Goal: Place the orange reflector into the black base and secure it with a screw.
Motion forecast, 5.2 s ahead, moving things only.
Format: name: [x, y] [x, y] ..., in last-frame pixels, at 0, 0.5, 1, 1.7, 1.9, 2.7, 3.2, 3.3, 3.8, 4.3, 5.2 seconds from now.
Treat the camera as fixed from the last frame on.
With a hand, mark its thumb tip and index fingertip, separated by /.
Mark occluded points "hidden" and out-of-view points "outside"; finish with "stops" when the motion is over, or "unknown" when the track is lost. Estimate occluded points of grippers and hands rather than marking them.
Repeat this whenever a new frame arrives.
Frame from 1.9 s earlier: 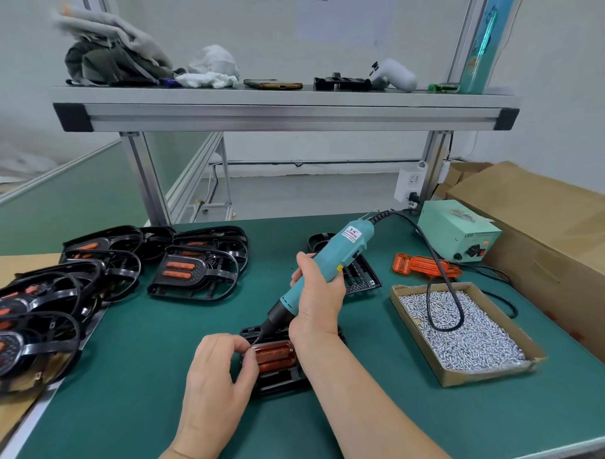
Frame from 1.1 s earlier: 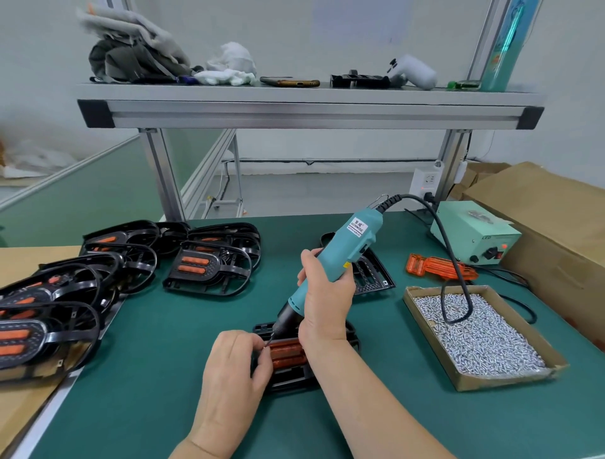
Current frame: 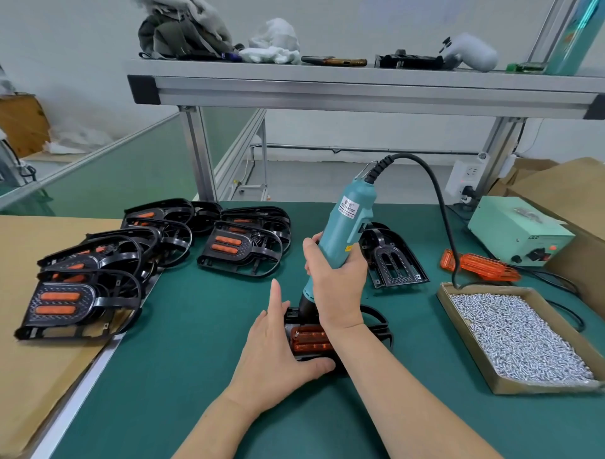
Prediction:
teal electric screwdriver: [337, 241] [321, 242] [315, 243] [452, 231] [481, 249] [501, 289] stops
black base with orange reflector: [333, 341] [331, 338] [333, 339] [344, 338] [347, 337] [353, 340] [347, 326] [342, 321] [335, 298] [259, 266] [222, 259]
left hand: [333, 363]/[269, 273] [336, 360]/[268, 273] [338, 360]/[283, 275] [334, 365]/[277, 276] [333, 365]/[277, 277] [333, 381]/[309, 304] [326, 362]/[303, 303] [320, 353]/[296, 298] [273, 308]/[258, 276] [266, 303]/[252, 280] [274, 306]/[262, 283]
right hand: [306, 240]/[316, 241] [291, 244]/[301, 247] [288, 251]/[303, 262] [448, 202]/[447, 215] [489, 223]/[480, 233] [490, 284]/[498, 286] [424, 321]/[390, 289] [407, 327]/[373, 296] [364, 293]/[366, 287] [296, 269]/[301, 282] [272, 261]/[276, 252]

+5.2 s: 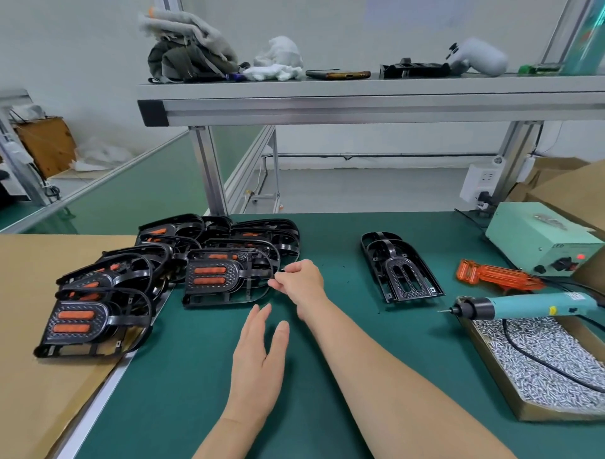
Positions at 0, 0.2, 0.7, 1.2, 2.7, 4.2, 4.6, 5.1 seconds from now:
black plastic base: [400, 268] [400, 268] [400, 268] [404, 269] [346, 331] [367, 360] stops
left hand: [281, 323]/[269, 300] [280, 323]/[269, 300] [282, 326]/[276, 308] [282, 325]/[281, 310] [334, 371]/[296, 299] [336, 393]/[316, 307] stops
right hand: [281, 276]/[285, 267] [288, 281]/[292, 271] [348, 267]/[354, 256] [376, 280]/[376, 260] [351, 351]/[350, 335] [484, 280]/[498, 275] [483, 283]/[502, 275] [491, 274]/[495, 268]

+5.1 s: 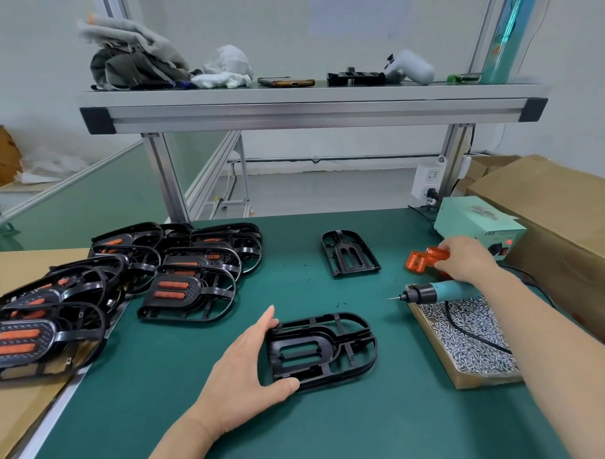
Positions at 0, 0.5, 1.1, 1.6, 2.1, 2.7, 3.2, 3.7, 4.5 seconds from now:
black plastic base: [321, 350] [321, 349] [315, 363] [315, 363] [315, 363] [315, 360] [317, 358] [322, 353] [330, 354]
orange reflector: [440, 255] [397, 239] [298, 317] [284, 333] [299, 326] [295, 350] [298, 355] [300, 354] [305, 352]
left hand: [295, 384]/[273, 305] [292, 372]/[279, 307] [277, 347]/[265, 308] [278, 347]/[273, 317] [265, 342]/[266, 314] [275, 352]/[286, 345] [280, 355]/[289, 348] [280, 356]/[291, 351] [306, 349]/[313, 355]
right hand: [437, 262]/[440, 257] [393, 250]/[391, 228] [299, 331]/[294, 286] [296, 345]/[293, 297] [314, 332]/[309, 307] [304, 353]/[298, 328] [311, 343]/[306, 332] [391, 302]/[385, 303] [447, 330]/[440, 332]

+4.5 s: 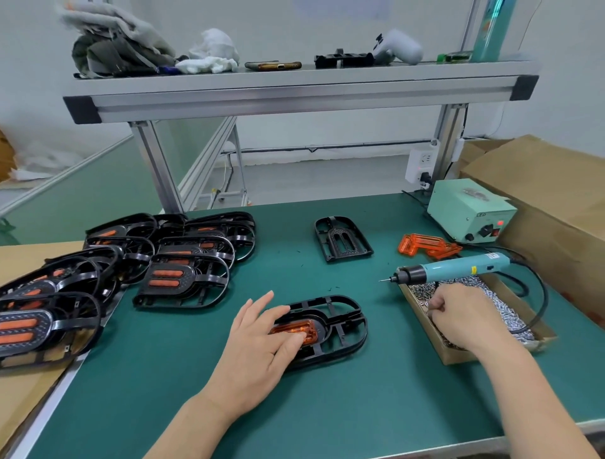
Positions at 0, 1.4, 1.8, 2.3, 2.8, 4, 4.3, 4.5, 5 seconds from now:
teal electric screwdriver: [453, 269] [453, 269] [453, 269] [450, 267] [436, 252] [398, 254] [391, 255] [386, 248] [389, 243]
small silver screw: hidden hidden [305, 310] [305, 314] [319, 317] [316, 320] [313, 326] [312, 325] [311, 319]
left hand: [297, 329]/[306, 337] [307, 314]/[313, 308] [305, 314]/[309, 310] [305, 317]/[310, 314] [313, 320]/[319, 327] [314, 327]/[315, 330] [308, 333]/[312, 335] [308, 331]/[308, 331] [316, 328]/[311, 320]
right hand: [437, 310]/[430, 311] [301, 298]/[313, 313] [400, 249]/[397, 258] [450, 245]/[461, 260] [428, 217]/[434, 227] [381, 223]/[387, 232] [374, 226]/[382, 234] [363, 228]/[372, 237] [370, 219]/[377, 223]

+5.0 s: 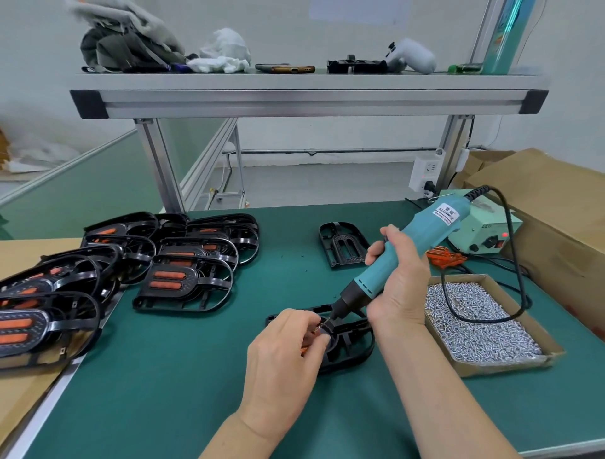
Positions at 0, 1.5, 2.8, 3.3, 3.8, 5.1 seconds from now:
teal electric screwdriver: [402, 253] [344, 242] [446, 262] [458, 277] [466, 277] [466, 277]
black plastic base: [331, 341] [317, 343] [324, 338] stops
left hand: [324, 337]/[320, 329] [317, 349]/[307, 350] [310, 344]/[308, 350] [309, 344]/[307, 349] [308, 344]/[307, 347] [333, 321]/[340, 311]
right hand: [382, 227]/[389, 231] [321, 242]/[331, 259] [452, 237]/[447, 246] [457, 261]/[472, 273] [442, 304]/[436, 305] [328, 304]/[345, 328]

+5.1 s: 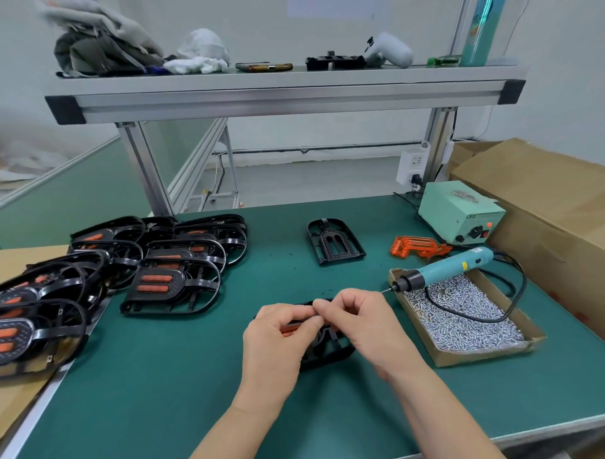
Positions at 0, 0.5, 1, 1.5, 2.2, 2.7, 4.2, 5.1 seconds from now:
teal electric screwdriver: [443, 270] [443, 270] [449, 269] [393, 243] [365, 242] [362, 246] [298, 249] [338, 236]
black plastic base: [320, 343] [320, 343] [320, 343] [320, 343] [320, 343] [320, 343] [305, 340] [303, 342]
small silver screw: hidden [313, 322] [292, 317] [290, 322] [280, 321] [280, 325] hidden hidden
left hand: [318, 317]/[323, 307] [310, 324]/[312, 329] [290, 320]/[294, 322] [292, 324]/[292, 324] [278, 323]/[282, 329] [278, 330]/[279, 328] [290, 370]/[239, 292] [289, 371]/[236, 292]
right hand: [312, 300]/[329, 323] [401, 253]/[398, 274] [442, 249]/[452, 262] [375, 216]/[384, 219] [343, 218]/[357, 221] [340, 223]/[351, 229] [277, 242]/[286, 250] [318, 219]/[329, 226]

